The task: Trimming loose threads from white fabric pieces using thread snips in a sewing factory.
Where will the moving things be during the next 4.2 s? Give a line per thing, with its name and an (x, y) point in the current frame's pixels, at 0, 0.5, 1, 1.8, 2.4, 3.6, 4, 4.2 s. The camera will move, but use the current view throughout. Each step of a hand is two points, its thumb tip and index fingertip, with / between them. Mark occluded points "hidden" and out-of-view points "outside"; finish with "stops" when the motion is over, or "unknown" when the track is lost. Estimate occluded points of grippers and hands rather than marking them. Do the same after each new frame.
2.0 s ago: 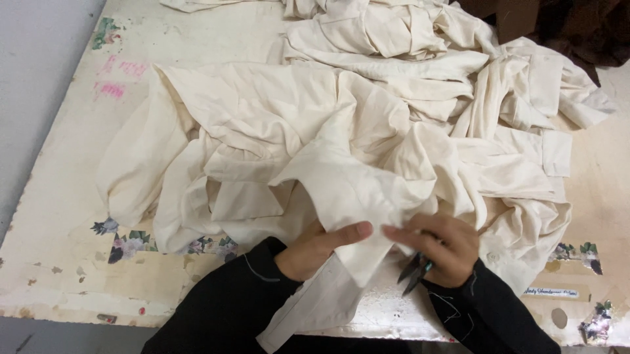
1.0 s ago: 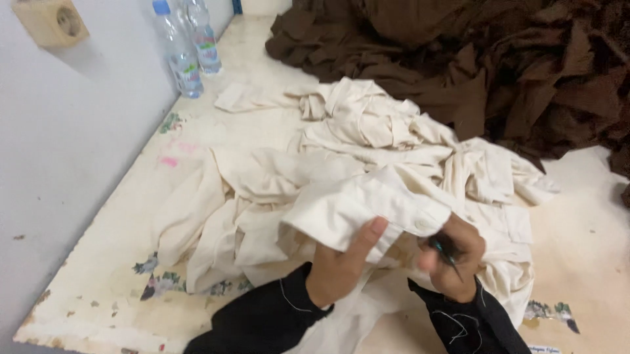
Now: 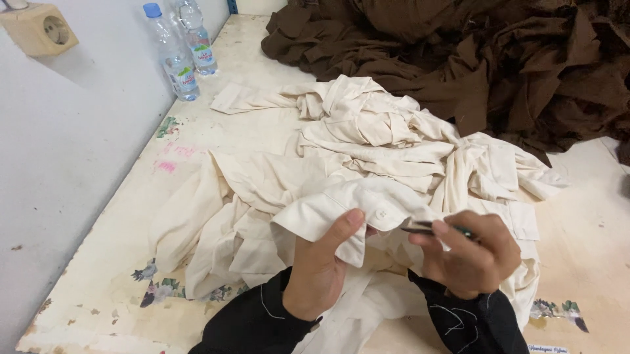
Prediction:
black and teal thread snips: (433, 229) (424, 239) (424, 241) (418, 237) (395, 288) (399, 237) (391, 242) (390, 241)
left hand: (361, 212)/(365, 202) (371, 221)/(375, 210) (374, 223)/(383, 219) (367, 218)/(369, 201) (355, 228)/(350, 277) (356, 220)/(387, 231) (359, 219)/(400, 200) (358, 218)/(404, 200)
right hand: (412, 231)/(439, 226) (405, 240)/(428, 241) (410, 242)/(427, 243) (398, 239)/(416, 239) (372, 261)/(372, 241) (388, 242)/(404, 222) (378, 248)/(385, 237) (378, 246)/(385, 237)

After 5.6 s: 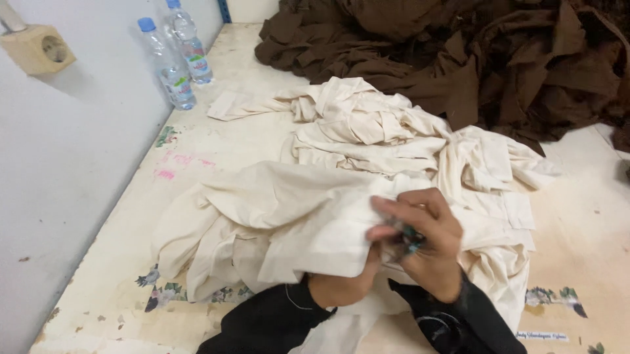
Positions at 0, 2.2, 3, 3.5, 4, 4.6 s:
cream white shirt: (315, 226) (319, 230) (318, 226) (318, 225) (316, 228) (333, 218)
black and teal thread snips: (411, 239) (413, 258) (402, 221) (394, 222) (393, 255) (432, 200)
left hand: (376, 251)/(379, 233) (352, 246)/(356, 235) (340, 256)/(361, 226) (350, 257)/(368, 243) (342, 254)/(373, 233) (276, 189)/(299, 165)
right hand: (368, 232)/(383, 202) (382, 240)/(389, 219) (391, 226)/(404, 209) (384, 228)/(395, 215) (372, 281)/(384, 234) (400, 191)/(405, 190)

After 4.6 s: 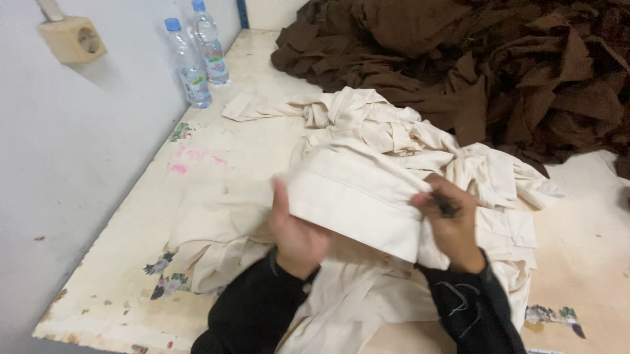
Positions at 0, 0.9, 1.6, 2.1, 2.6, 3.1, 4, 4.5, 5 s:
cream white shirt: (345, 216) (379, 213) (353, 215) (369, 221) (357, 225) (382, 225) (361, 255) (363, 233) (369, 236)
black and teal thread snips: (444, 205) (468, 211) (446, 257) (446, 260) (448, 245) (466, 227) (397, 245) (431, 224) (431, 212)
left hand: (291, 185)/(313, 164) (372, 222)/(382, 185) (360, 257)/(392, 227) (367, 232)/(367, 174) (308, 221)/(342, 228) (386, 233)/(387, 236) (364, 209)/(376, 230) (355, 203)/(349, 220) (368, 212)/(380, 219)
right hand: (413, 194)/(417, 193) (439, 187)/(439, 173) (408, 239)/(412, 211) (404, 274)/(409, 244) (411, 230)/(399, 222) (426, 210)/(421, 213) (379, 216)/(378, 207) (398, 212)/(409, 173) (400, 197)/(399, 186)

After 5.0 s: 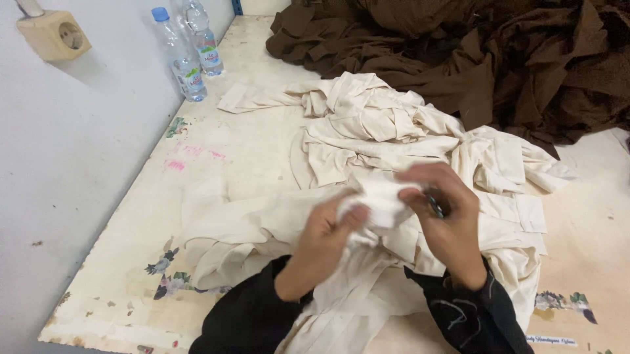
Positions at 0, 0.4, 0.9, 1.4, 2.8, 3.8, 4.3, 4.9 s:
cream white shirt: (369, 231) (360, 241) (351, 226) (334, 217) (344, 231) stops
black and teal thread snips: (433, 205) (448, 195) (420, 235) (421, 197) (427, 222) (396, 224) (389, 220) (420, 219)
left hand: (367, 207)/(380, 213) (382, 226)/(376, 200) (336, 188)/(342, 180) (296, 159)/(309, 146) (343, 180)/(328, 205) (351, 192)/(336, 213) stops
right hand: (401, 190)/(399, 178) (405, 185)/(406, 182) (391, 226)/(391, 227) (394, 196)/(399, 166) (412, 249)/(400, 211) (383, 231)/(387, 214) (378, 225)/(385, 215) (394, 217)/(407, 203)

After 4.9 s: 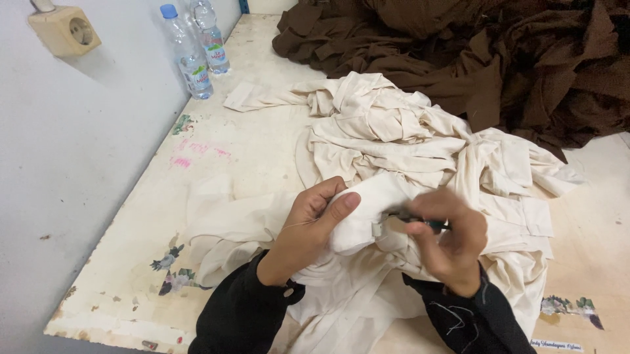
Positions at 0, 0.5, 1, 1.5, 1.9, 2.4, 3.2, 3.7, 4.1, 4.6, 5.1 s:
cream white shirt: (349, 236) (333, 234) (347, 236) (345, 241) (356, 239) (349, 240) (351, 241) (348, 242) (345, 251) (360, 260) (356, 259)
black and teal thread snips: (425, 222) (445, 206) (443, 211) (404, 239) (405, 233) (408, 219) (394, 220) (394, 265) (410, 216) (447, 210) (438, 215)
left hand: (355, 194)/(342, 216) (287, 156)/(291, 142) (360, 190)/(354, 210) (354, 183)/(354, 202) (369, 198)/(367, 214) (363, 194)/(361, 211) (369, 189)/(365, 212) (360, 188)/(356, 208) (357, 193)/(356, 214) (376, 208)/(384, 208) (381, 215)/(367, 223)
right hand: (400, 220)/(412, 206) (417, 204)/(414, 214) (403, 192)/(403, 196) (365, 220)/(366, 203) (388, 211)/(383, 217) (399, 227)/(404, 204) (384, 222)/(382, 214) (371, 253)/(376, 249) (378, 225)/(370, 214) (409, 202)/(410, 221) (397, 221)/(397, 214)

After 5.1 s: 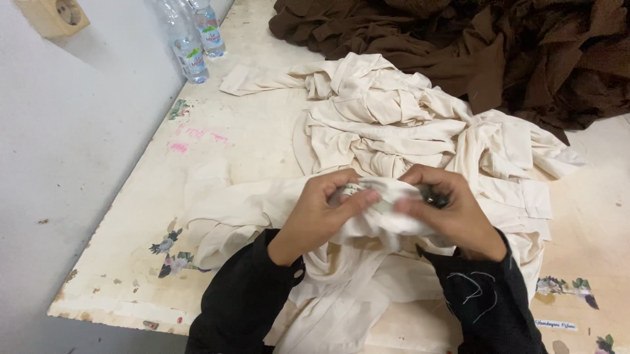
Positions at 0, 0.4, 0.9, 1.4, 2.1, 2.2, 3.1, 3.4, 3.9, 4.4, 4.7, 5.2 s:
cream white shirt: (349, 241) (345, 226) (356, 245) (362, 231) (354, 229) (354, 230) (350, 227) (351, 227) (354, 229) (354, 232) (355, 233) (356, 222)
black and teal thread snips: (433, 197) (469, 179) (451, 191) (416, 228) (398, 200) (396, 201) (495, 211) (458, 200) (441, 206) (432, 211) (427, 212) (449, 223)
left hand: (373, 196)/(359, 205) (301, 142)/(288, 122) (389, 216)/(390, 192) (375, 189)/(368, 205) (364, 184)/(336, 211) (365, 184)/(337, 211) (351, 183)/(363, 173) (347, 181)/(359, 174) (355, 183)/(369, 181) (357, 188)/(363, 178) (357, 189)/(354, 178) (383, 231)/(379, 203)
right hand: (391, 204)/(392, 197) (432, 186)/(435, 158) (405, 203)/(419, 172) (385, 207)/(387, 196) (385, 208)/(398, 194) (382, 207)/(395, 193) (464, 203)/(473, 189) (440, 209)/(443, 191) (422, 209)/(442, 195) (420, 218)/(435, 202) (427, 212)/(440, 207) (406, 209)/(411, 206)

